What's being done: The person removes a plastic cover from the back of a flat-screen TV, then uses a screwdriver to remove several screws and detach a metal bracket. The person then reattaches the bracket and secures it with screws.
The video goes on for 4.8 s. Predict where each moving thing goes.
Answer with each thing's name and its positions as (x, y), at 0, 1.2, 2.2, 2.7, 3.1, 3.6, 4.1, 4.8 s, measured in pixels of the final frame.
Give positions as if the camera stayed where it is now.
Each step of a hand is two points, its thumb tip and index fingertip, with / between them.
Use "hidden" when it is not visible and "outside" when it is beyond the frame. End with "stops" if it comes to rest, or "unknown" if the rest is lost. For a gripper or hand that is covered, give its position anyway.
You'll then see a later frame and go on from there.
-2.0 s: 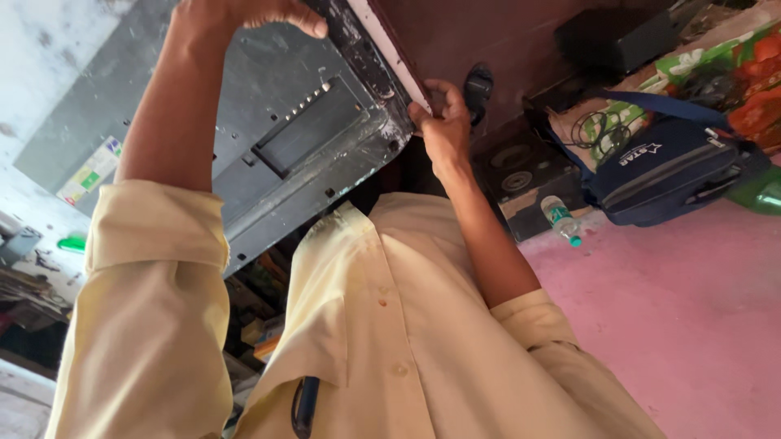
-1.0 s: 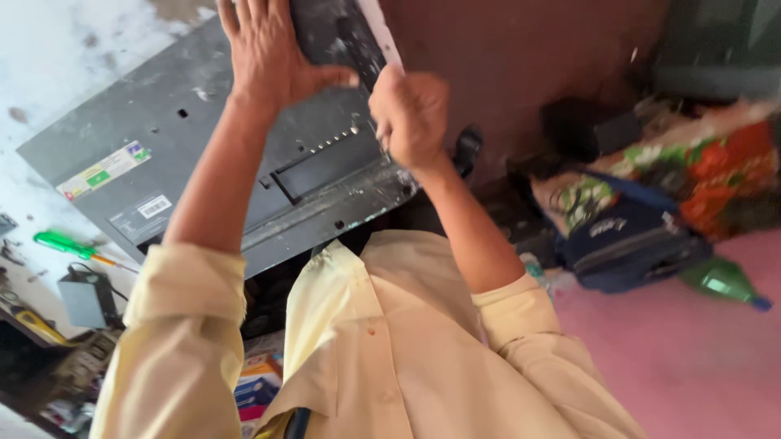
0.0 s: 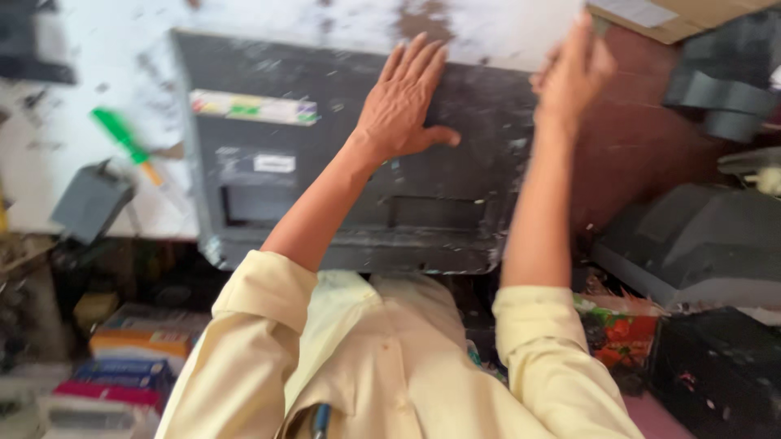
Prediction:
black flat-screen TV: (348, 156) (340, 116) (371, 159) (360, 162) (357, 160) (285, 155) (296, 158) (335, 160)
left hand: (454, 140)/(433, 43) (141, 57)/(99, 29) (387, 68)/(356, 98) (401, 68)/(383, 87) (407, 82)/(380, 97) (366, 60)/(338, 109) (346, 63)/(316, 116) (347, 98)/(331, 81)
right hand: (585, 26)/(562, 54) (671, 75)/(642, 56) (499, 95)/(495, 104) (443, 69)/(449, 120) (437, 82)/(447, 114) (570, 63)/(553, 86) (622, 59)/(587, 99) (474, 92)/(475, 108)

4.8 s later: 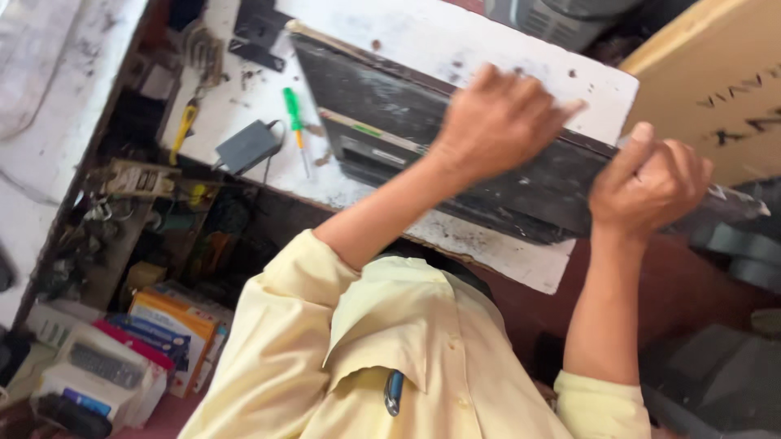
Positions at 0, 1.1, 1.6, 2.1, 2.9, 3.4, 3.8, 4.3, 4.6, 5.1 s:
black flat-screen TV: (488, 159) (469, 150) (482, 151) (429, 142) (485, 154) (439, 145) (460, 175) (470, 179) (475, 186) (472, 165)
left hand: (548, 105)/(550, 87) outside/(325, 23) (310, 52)/(335, 93) (250, 76)/(258, 51) (244, 84)/(269, 48) (316, 42)/(343, 39) (357, 43)/(353, 53) (378, 69)/(358, 86) unknown
right hand: (649, 135)/(632, 153) (355, 19)/(398, 65) (374, 23)/(402, 67) (589, 137)/(605, 135) (779, 241)/(724, 203) unknown

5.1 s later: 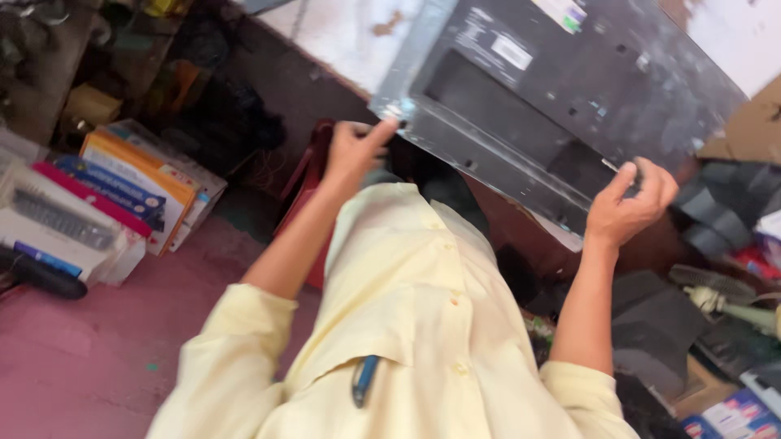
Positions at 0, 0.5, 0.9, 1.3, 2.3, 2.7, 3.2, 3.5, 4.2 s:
black flat-screen TV: (561, 91) (502, 57) (486, 44) (511, 71) (627, 124) (601, 130) (570, 137) (554, 140) (565, 114)
left hand: (392, 116)/(382, 129) (389, 85)/(384, 99) (390, 83)/(384, 97) (388, 82)/(380, 94) (427, 116)/(427, 124) unknown
right hand: (624, 164)/(634, 161) outside/(435, 36) outside/(412, 69) (427, 70)/(416, 117) (638, 161)/(590, 193) (717, 181)/(658, 189) (763, 223)/(696, 239) outside/(774, 249) (659, 208)/(651, 207)

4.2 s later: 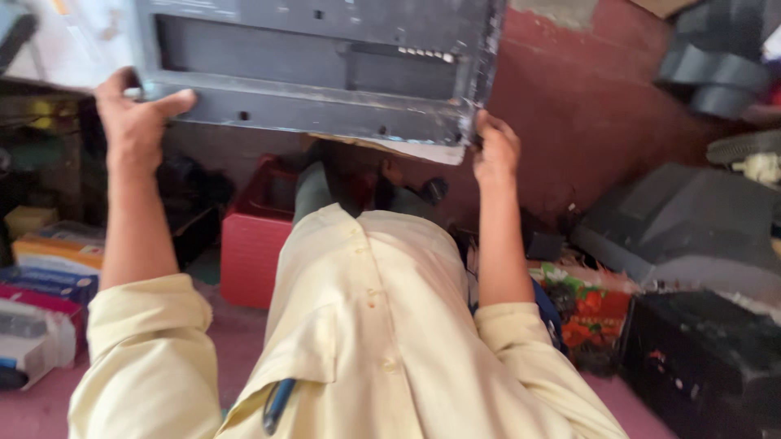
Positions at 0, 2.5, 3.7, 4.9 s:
black flat-screen TV: (317, 49) (307, 2) stops
green-handled screwdriver: hidden (463, 66) (435, 78) outside
left hand: (188, 101)/(134, 68) outside (330, 26)/(338, 33) (229, 33)/(232, 29)
right hand: (484, 112)/(480, 114) (426, 28)/(449, 18) (382, 29)/outside outside

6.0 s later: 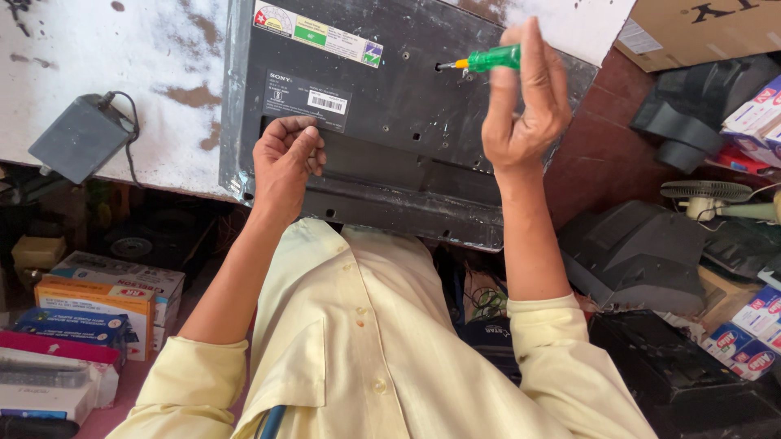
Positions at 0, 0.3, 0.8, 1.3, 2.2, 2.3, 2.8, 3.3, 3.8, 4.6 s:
green-handled screwdriver: (481, 61) (476, 71) (473, 64) (477, 56) (512, 56) (504, 56) (488, 39) stops
left hand: (311, 129)/(312, 123) (306, 125)/(305, 120) (208, 122)/(204, 118) (61, 69)/(52, 65) (77, 24)/(72, 15) (110, 42)/(104, 41) (246, 104)/(248, 103) (283, 118)/(287, 116) (290, 122)/(292, 117) (295, 129)/(298, 123)
right hand: (495, 64)/(521, 36) (492, 67)/(517, 77) (504, 46)/(528, 72) (502, 38)/(538, 58) (545, 46)/(559, 64) (536, 34)/(557, 69) (509, 27)/(532, 52) (495, 22)/(525, 42) (492, 26)/(524, 49) (493, 19)/(524, 43)

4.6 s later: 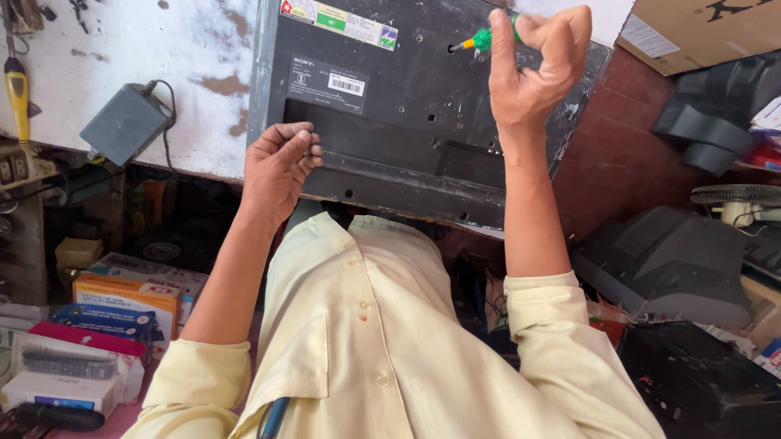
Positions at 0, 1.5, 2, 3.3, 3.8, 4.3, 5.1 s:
green-handled screwdriver: (482, 39) (491, 119) (479, 150) (452, 118) (457, 109) (459, 112) (471, 95)
left hand: (304, 133)/(306, 128) (397, 119)/(400, 116) (399, 132)/(402, 131) (339, 139)/(342, 131) (315, 133)/(318, 124) (181, 126)/(181, 123) (66, 26)/(62, 13)
right hand: (491, 16)/(522, 37) (497, 124)/(572, 109) (483, 154)/(546, 131) (445, 120)/(469, 102) (468, 109)/(486, 108) (478, 108)/(496, 124) (499, 87)/(513, 103)

